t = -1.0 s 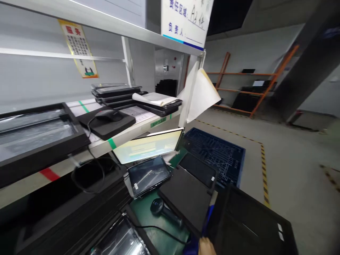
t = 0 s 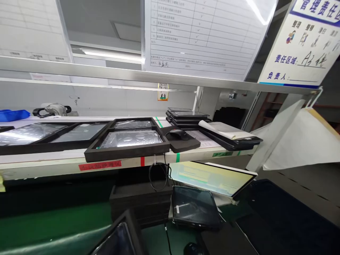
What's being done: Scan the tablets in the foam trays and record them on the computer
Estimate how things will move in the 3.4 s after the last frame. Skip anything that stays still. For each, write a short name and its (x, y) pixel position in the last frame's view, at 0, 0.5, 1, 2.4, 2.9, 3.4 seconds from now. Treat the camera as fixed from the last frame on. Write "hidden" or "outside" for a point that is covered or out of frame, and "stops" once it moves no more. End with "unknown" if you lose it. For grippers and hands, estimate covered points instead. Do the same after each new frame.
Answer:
black foam tray: (95, 240) (59, 226) (107, 146) (148, 126) (132, 123) (141, 124)
plastic-wrapped tablet: hidden outside (81, 168) (131, 128) (113, 129) (125, 128)
plastic-wrapped tablet: (111, 239) (89, 224) (136, 109) (139, 116) hidden hidden

